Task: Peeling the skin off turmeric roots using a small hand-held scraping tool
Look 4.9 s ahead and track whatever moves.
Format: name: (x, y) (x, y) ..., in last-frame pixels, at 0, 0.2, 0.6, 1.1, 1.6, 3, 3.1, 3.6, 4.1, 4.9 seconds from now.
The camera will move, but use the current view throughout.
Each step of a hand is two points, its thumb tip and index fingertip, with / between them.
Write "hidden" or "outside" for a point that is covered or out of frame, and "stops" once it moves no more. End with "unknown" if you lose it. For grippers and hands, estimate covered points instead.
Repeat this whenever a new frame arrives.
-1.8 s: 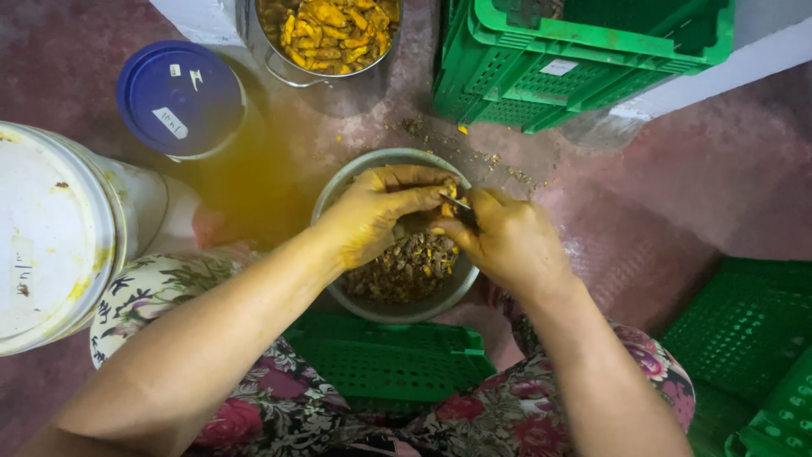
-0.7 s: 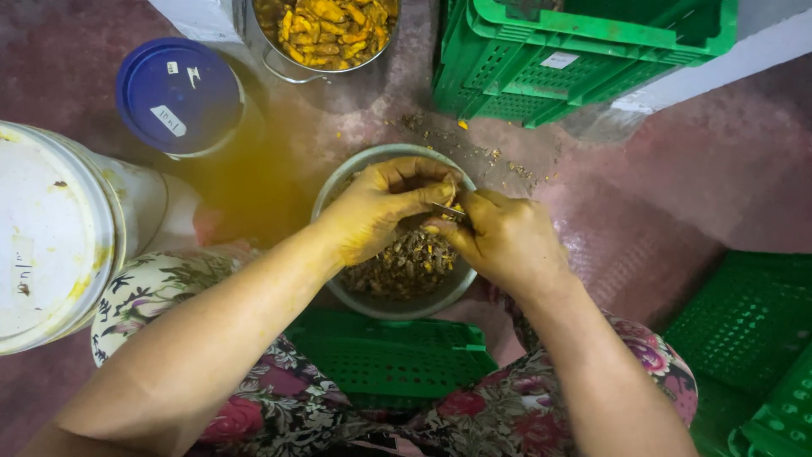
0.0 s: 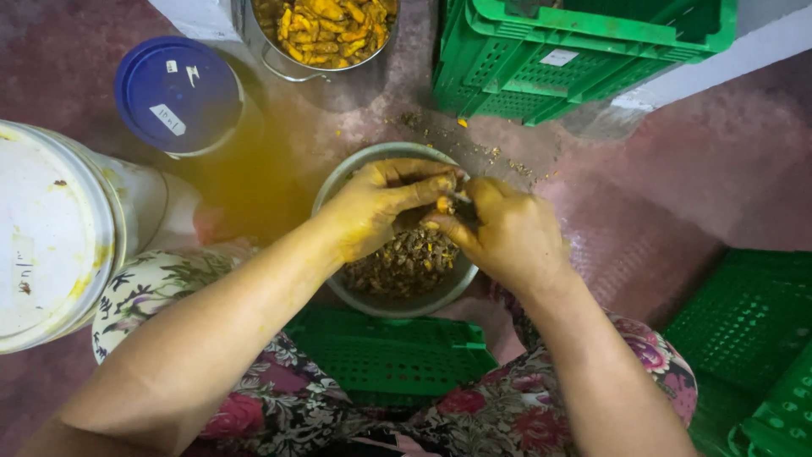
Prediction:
small steel knife: (462, 199) (460, 193) (465, 193) (464, 189) (461, 198) (454, 183) (445, 183) (459, 172) (457, 172) (442, 188)
small turmeric piece: (445, 198) (446, 198) (446, 201) (448, 199) (444, 196) (442, 194) (444, 184) (451, 193) (445, 195) (449, 177)
right hand: (430, 222)/(470, 199) (433, 226)/(472, 194) (430, 226)/(472, 191) (431, 227)/(477, 192) (438, 220)/(471, 198) (450, 184)/(448, 136) (447, 190)/(452, 132) (456, 179)/(448, 143) (458, 176)/(448, 142) (446, 191)/(451, 131)

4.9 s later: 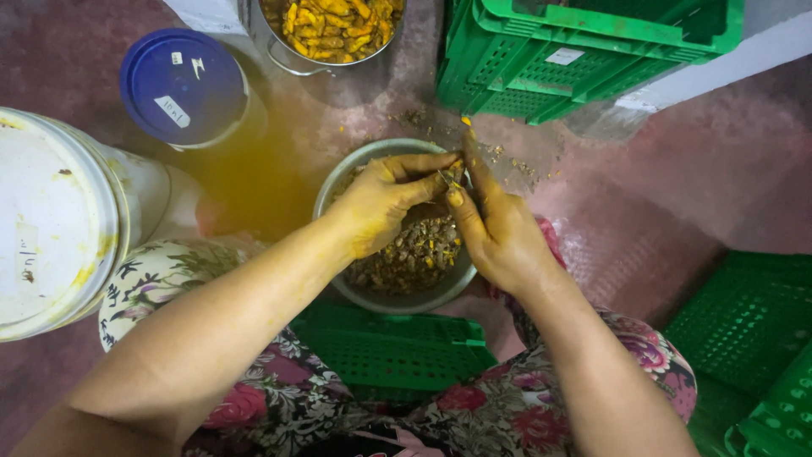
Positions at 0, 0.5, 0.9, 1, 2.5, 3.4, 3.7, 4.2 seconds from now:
small steel knife: (448, 182) (466, 156) (469, 162) (467, 161) (464, 173) stops
small turmeric piece: (454, 171) (458, 186) (461, 190) (459, 188) (460, 173) (456, 187) (452, 171) (451, 179)
left hand: (454, 178)/(458, 157) (462, 195)/(465, 176) (466, 198)/(469, 179) (465, 199)/(467, 179) (459, 179)/(459, 164) (462, 193)/(470, 184) (455, 184)/(465, 174) (462, 179)/(469, 167)
right hand: (452, 184)/(458, 125) (464, 165)/(456, 142) (462, 170)/(447, 151) (459, 167)/(444, 150) (460, 179)/(463, 133) (459, 171)/(458, 142) (454, 179)/(457, 133) (456, 172)/(456, 136)

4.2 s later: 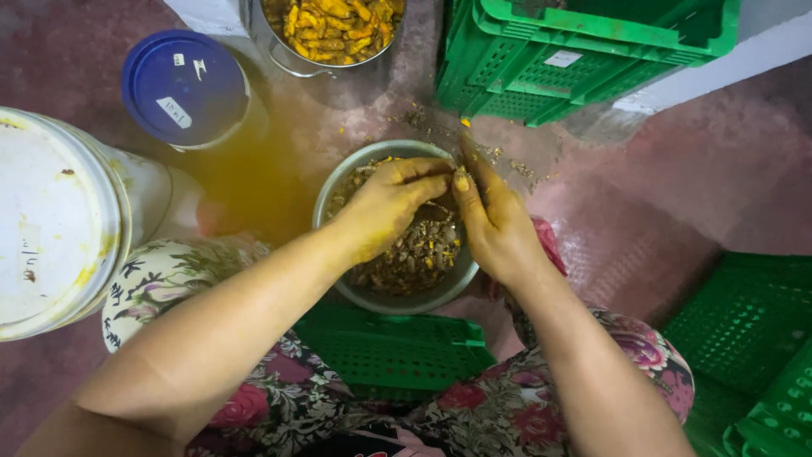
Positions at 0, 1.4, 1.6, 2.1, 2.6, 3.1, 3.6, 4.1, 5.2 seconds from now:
small steel knife: (459, 171) (466, 175) (464, 177) (456, 182) (459, 178) (464, 171) (477, 159) (478, 161) (458, 168)
small turmeric piece: (452, 179) (455, 187) (458, 178) (450, 185) (452, 186) (455, 195) (466, 195) (463, 215) hidden
left hand: (462, 180)/(469, 168) (457, 192)/(459, 171) (460, 185)/(460, 166) (459, 191)/(463, 171) (458, 195)/(459, 170) (463, 199)/(467, 172) (466, 202)/(470, 179) (459, 213)/(470, 194) (456, 184)/(460, 165)
right hand: (457, 172)/(456, 137) (462, 179)/(460, 143) (461, 190)/(474, 133) (451, 175)/(455, 157) (458, 174)/(458, 146) (458, 176)/(453, 158) (474, 165)/(462, 158) (481, 169)/(475, 161) (466, 175)/(460, 138)

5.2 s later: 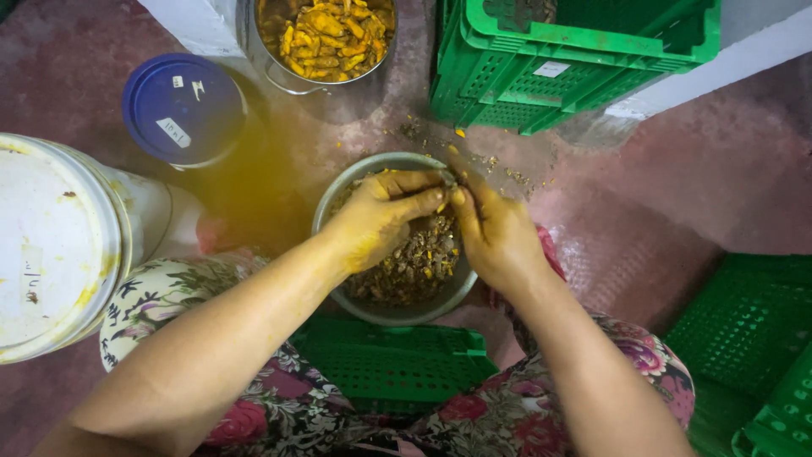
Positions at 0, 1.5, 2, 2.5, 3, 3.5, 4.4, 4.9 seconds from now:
small steel knife: (449, 180) (441, 186) (443, 181) (435, 194) (439, 189) (455, 179) (459, 174) hidden
slender turmeric root: (444, 197) (436, 196) (438, 180) (443, 183) (446, 182) (440, 188) (450, 189) hidden
left hand: (448, 196)/(452, 177) (451, 206)/(446, 173) (437, 197)/(436, 163) (438, 198)/(445, 174) (437, 198)/(440, 172) (436, 193)/(440, 173) (443, 204)/(447, 180) (369, 277)/(379, 265)
right hand: (457, 187)/(449, 150) (444, 193)/(443, 159) (447, 189)/(441, 149) (445, 195)/(453, 138) (446, 194)/(446, 143) (454, 184)/(445, 172) (463, 185)/(453, 170) (448, 236)/(464, 230)

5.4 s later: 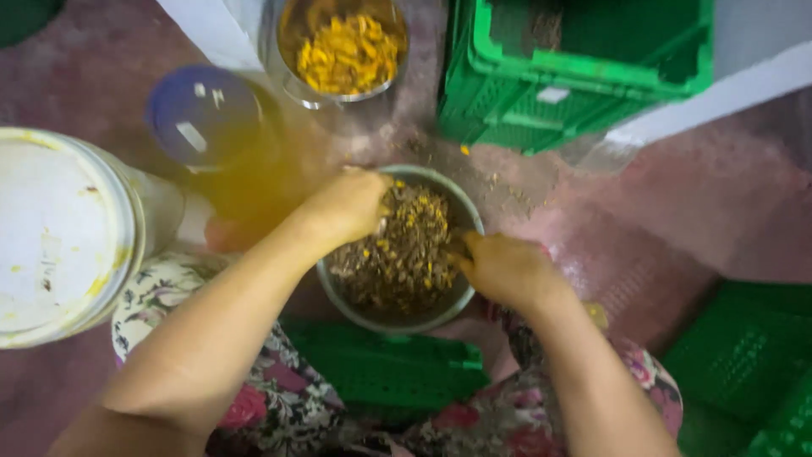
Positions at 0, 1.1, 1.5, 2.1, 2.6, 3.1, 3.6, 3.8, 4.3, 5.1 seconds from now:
small steel knife: hidden (404, 253) (422, 205) hidden hidden (457, 161) (467, 148) (458, 160) (441, 164) (442, 156)
large round turmeric root: (379, 227) (379, 227) (379, 227) (379, 227) (395, 211) (423, 183) (427, 157) (415, 160) (402, 155) (408, 153)
left hand: (385, 218)/(383, 201) (332, 252)/(338, 251) (390, 242)/(381, 232) (380, 242)/(369, 204) (398, 242)/(397, 225) (446, 164)/(448, 144) (438, 130)/(441, 117) (407, 107)/(440, 119) (382, 89)/(445, 122) (373, 92)/(432, 135)
right hand: (453, 256)/(467, 248) (425, 244)/(417, 204) (419, 231)/(463, 217) (459, 245)/(461, 235) (457, 242)/(473, 226) (463, 192)/(456, 194) (448, 179)/(446, 188) (437, 183)/(444, 197) (429, 202)/(427, 219) (412, 176)/(422, 152)

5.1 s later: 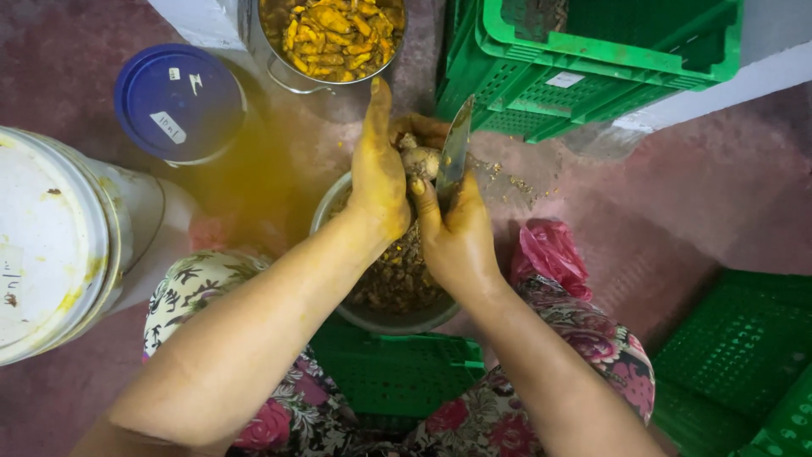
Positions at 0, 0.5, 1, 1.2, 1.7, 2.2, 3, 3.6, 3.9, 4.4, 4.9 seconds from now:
small steel knife: (453, 156) (450, 140) (459, 147) (451, 158) (439, 165) (426, 163) (433, 160) (458, 144) (441, 167) (428, 181) (444, 208)
large round turmeric root: (420, 161) (418, 152) (414, 160) (420, 165) (431, 169) (433, 147) (437, 158) (424, 154) (433, 166) (439, 169) (414, 155)
left hand: (375, 85)/(441, 133) (377, 74)/(439, 114) (376, 78)/(439, 126) (437, 86)/(440, 126) (466, 141)/(452, 139) (400, 63)/(455, 95) (455, 136)/(452, 120) (404, 65)/(461, 100) (464, 113)/(454, 117) (450, 143)/(451, 121) (413, 125)/(430, 113)
right hand: (420, 180)/(430, 152) (438, 171)/(432, 185) (437, 168)/(430, 169) (420, 182)/(431, 167) (419, 181)/(422, 183) (438, 183)/(438, 179) (426, 185)/(432, 184) (452, 174)/(466, 146) (438, 193)/(442, 180) (426, 209)/(434, 208) (444, 230)/(449, 212)

